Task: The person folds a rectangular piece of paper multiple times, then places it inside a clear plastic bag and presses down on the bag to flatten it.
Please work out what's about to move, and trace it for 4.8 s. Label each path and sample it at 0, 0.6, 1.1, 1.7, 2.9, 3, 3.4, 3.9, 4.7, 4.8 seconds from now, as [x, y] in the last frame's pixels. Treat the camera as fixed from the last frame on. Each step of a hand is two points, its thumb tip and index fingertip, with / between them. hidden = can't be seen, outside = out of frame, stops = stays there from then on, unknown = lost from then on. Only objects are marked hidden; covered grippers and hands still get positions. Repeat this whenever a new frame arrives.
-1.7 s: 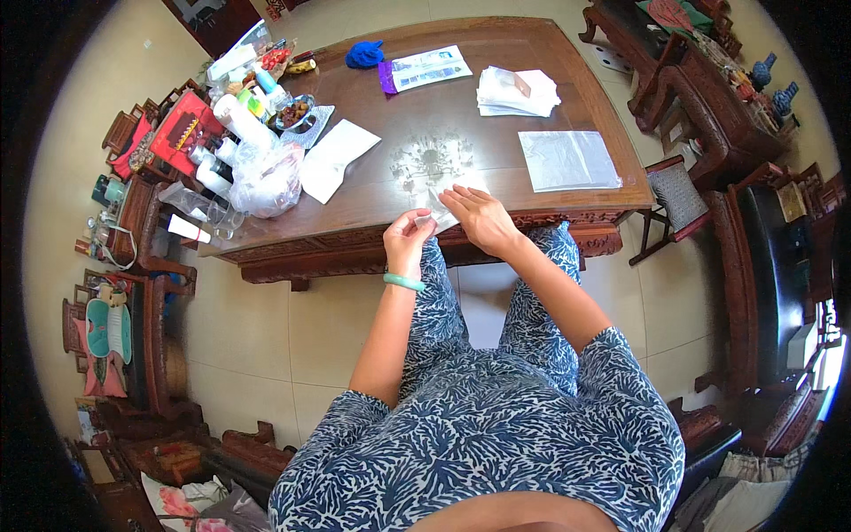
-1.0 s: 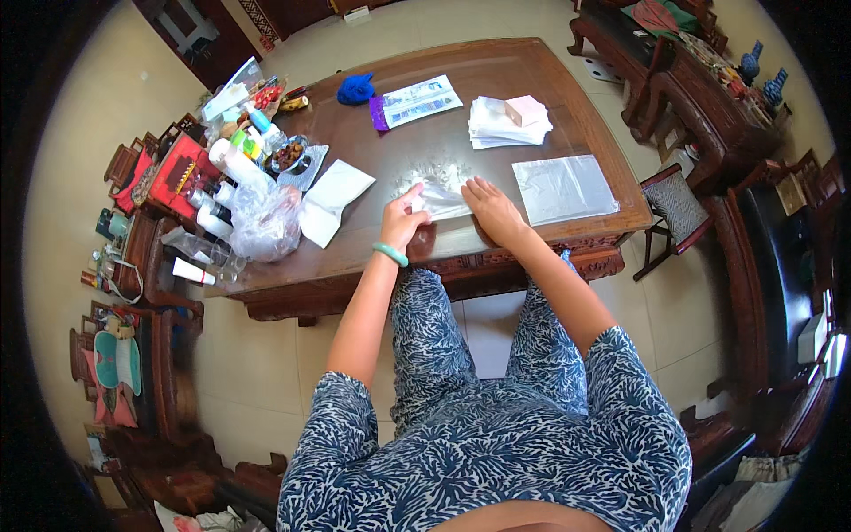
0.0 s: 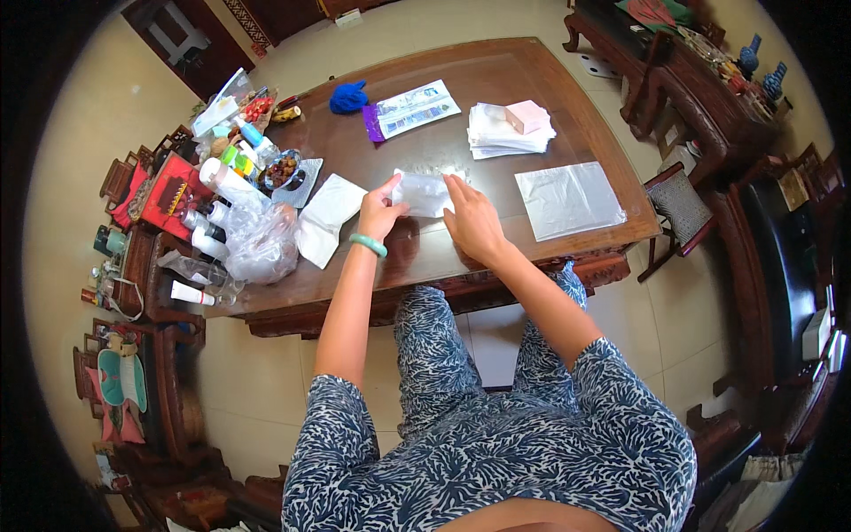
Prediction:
clear plastic bag: [423, 194] [431, 205] [425, 166] [437, 163] [430, 169] stops
left hand: [407, 207]/[402, 176] [400, 211]/[418, 168] [406, 181]/[397, 155] [415, 183]/[400, 163] [412, 191]/[421, 176] [410, 192]/[418, 175] [413, 190]/[403, 170] [499, 237]/[501, 225] [543, 244]/[546, 232] [542, 244]/[545, 232]
right hand: [445, 214]/[449, 177] [432, 206]/[420, 196] [459, 148]/[462, 149] [415, 186]/[415, 157] [435, 188]/[450, 164] [433, 186]/[451, 159] [431, 181]/[449, 152] [591, 224]/[591, 212] [612, 207]/[617, 210] [614, 202]/[617, 206]

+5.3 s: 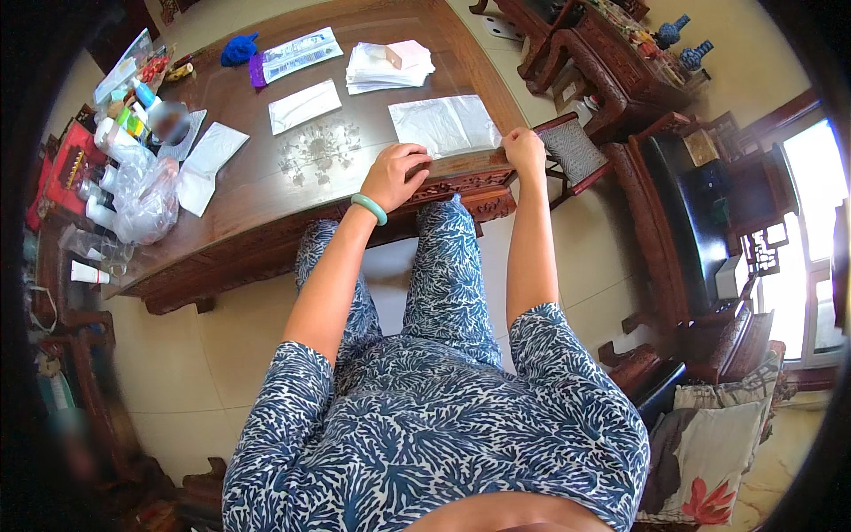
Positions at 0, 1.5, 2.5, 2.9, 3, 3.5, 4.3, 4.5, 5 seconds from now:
clear plastic bag: [444, 126] [428, 126] [422, 126] stops
left hand: [424, 173]/[428, 161] [431, 176]/[439, 155] [425, 139]/[422, 119] [411, 147]/[408, 129] [411, 147]/[408, 134] [409, 152]/[405, 141] [420, 160]/[426, 157] [420, 169]/[429, 161] [429, 179]/[435, 161]
right hand: [505, 138]/[508, 140] [466, 127]/[476, 111] [448, 151]/[473, 128] [452, 154]/[460, 137] [453, 156]/[457, 142] [452, 158]/[449, 152] [456, 164]/[448, 155] [462, 165]/[456, 157] [441, 152]/[461, 139]

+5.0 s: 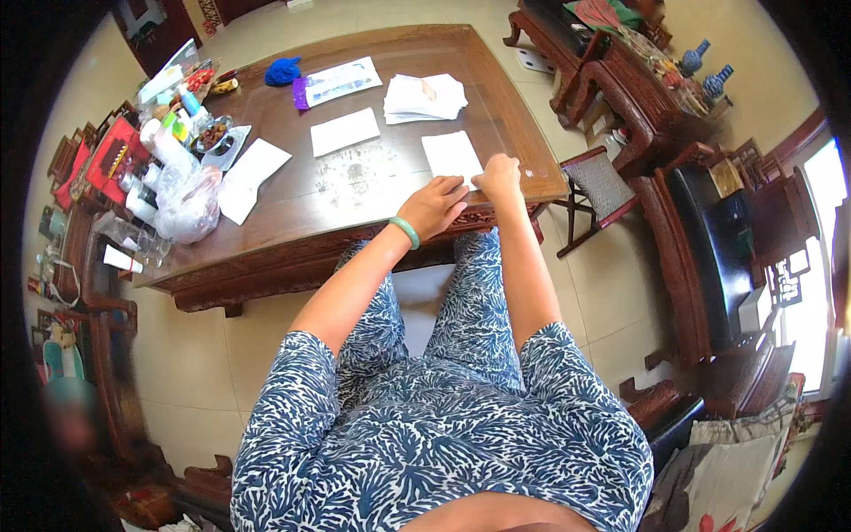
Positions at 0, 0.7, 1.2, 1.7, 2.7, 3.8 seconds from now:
clear plastic bag: [452, 157] [449, 157] [445, 150] [458, 172] [450, 223] [367, 132]
left hand: [461, 205]/[467, 189] [463, 203]/[468, 186] [475, 183]/[468, 154] [455, 202]/[474, 180] [437, 234]/[445, 234] [339, 144]/[343, 132]
right hand: [474, 180]/[494, 169] [478, 167]/[485, 165] [471, 163]/[484, 153] [472, 170]/[487, 160] [475, 223]/[475, 221] [402, 131]/[390, 113]

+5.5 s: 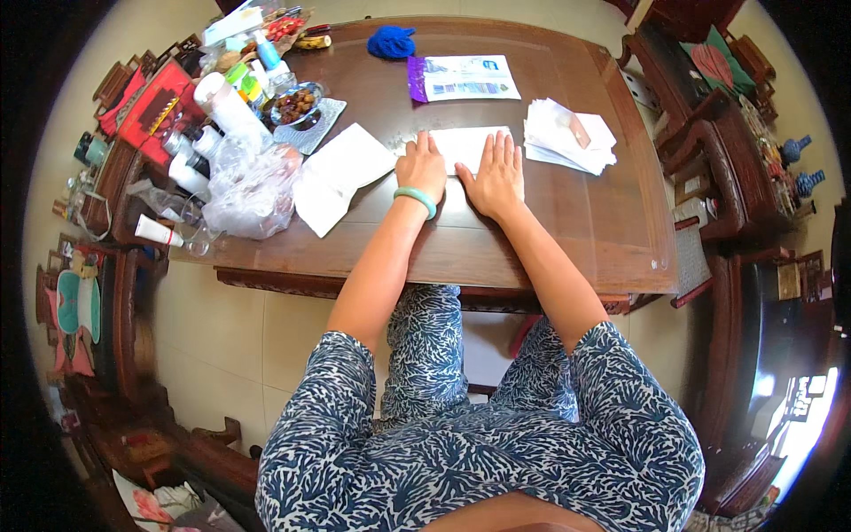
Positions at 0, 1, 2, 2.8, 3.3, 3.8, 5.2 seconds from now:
clear plastic bag: [469, 149] [470, 140] [470, 141] [463, 137] [457, 142] [476, 120] [559, 92]
small pink box: [590, 130] [590, 130] [590, 130] [590, 130] [611, 134] [606, 131] [664, 147]
left hand: [438, 153]/[427, 141] [417, 173]/[423, 170] [412, 172]/[434, 136] [428, 139]/[422, 121] [418, 145]/[425, 130] [441, 90]/[464, 78] [531, 108]/[531, 92]

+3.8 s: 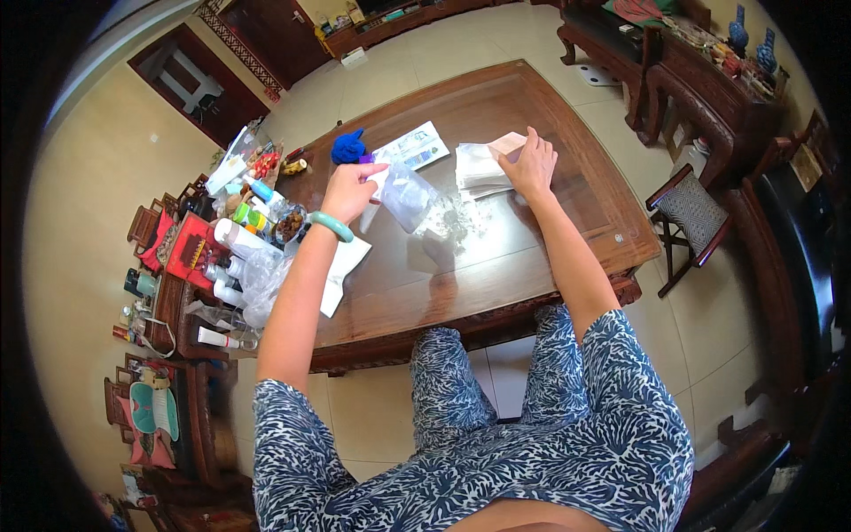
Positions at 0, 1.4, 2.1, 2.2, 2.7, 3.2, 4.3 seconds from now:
clear plastic bag: [406, 196] [487, 130] [470, 137] [473, 136] [483, 139] [483, 147] [498, 150]
small pink box: [508, 148] [588, 124] [564, 127] [564, 131] stops
left hand: [372, 186]/[386, 167] [466, 158]/[464, 143] [469, 168]/[460, 159] [472, 168]/[462, 159] [485, 173]/[479, 172] [491, 173]/[481, 157] [490, 171]/[489, 157]
right hand: [502, 156]/[531, 130] [599, 134]/[591, 132] [558, 131]/[584, 130] [555, 138]/[583, 131] [506, 144]/[502, 103] [489, 152]/[484, 129] [521, 152]/[526, 134]

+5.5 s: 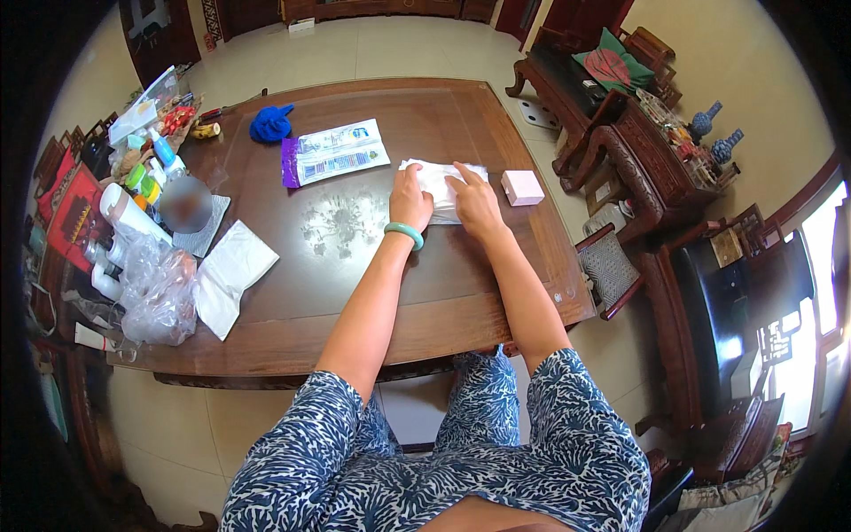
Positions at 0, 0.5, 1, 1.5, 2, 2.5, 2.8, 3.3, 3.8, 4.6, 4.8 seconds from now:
small pink box: [523, 188] [523, 188] [523, 188] [523, 188] [512, 156] [466, 179] stops
clear plastic bag: [233, 277] [233, 277] [233, 277] [233, 277] [233, 277] [233, 277] [233, 277] [233, 277] [242, 272] [241, 294] [241, 317]
left hand: [423, 192]/[421, 172] [426, 195]/[426, 180] [422, 190]/[419, 178] [422, 197]/[431, 180] [428, 193]/[423, 173] [423, 184]/[421, 162] [400, 157]/[406, 148] [270, 264]/[237, 250] [261, 269]/[250, 251] [268, 297]/[259, 281] [285, 318]/[274, 295]
right hand: [458, 192]/[449, 177] [463, 181]/[458, 159] [434, 197]/[452, 171] [487, 172]/[497, 159] [496, 166]/[528, 144] [466, 175]/[499, 146] [538, 176]/[537, 174] [527, 203]/[527, 201] [522, 220]/[520, 216] [513, 220]/[509, 217] [511, 220]/[507, 216]

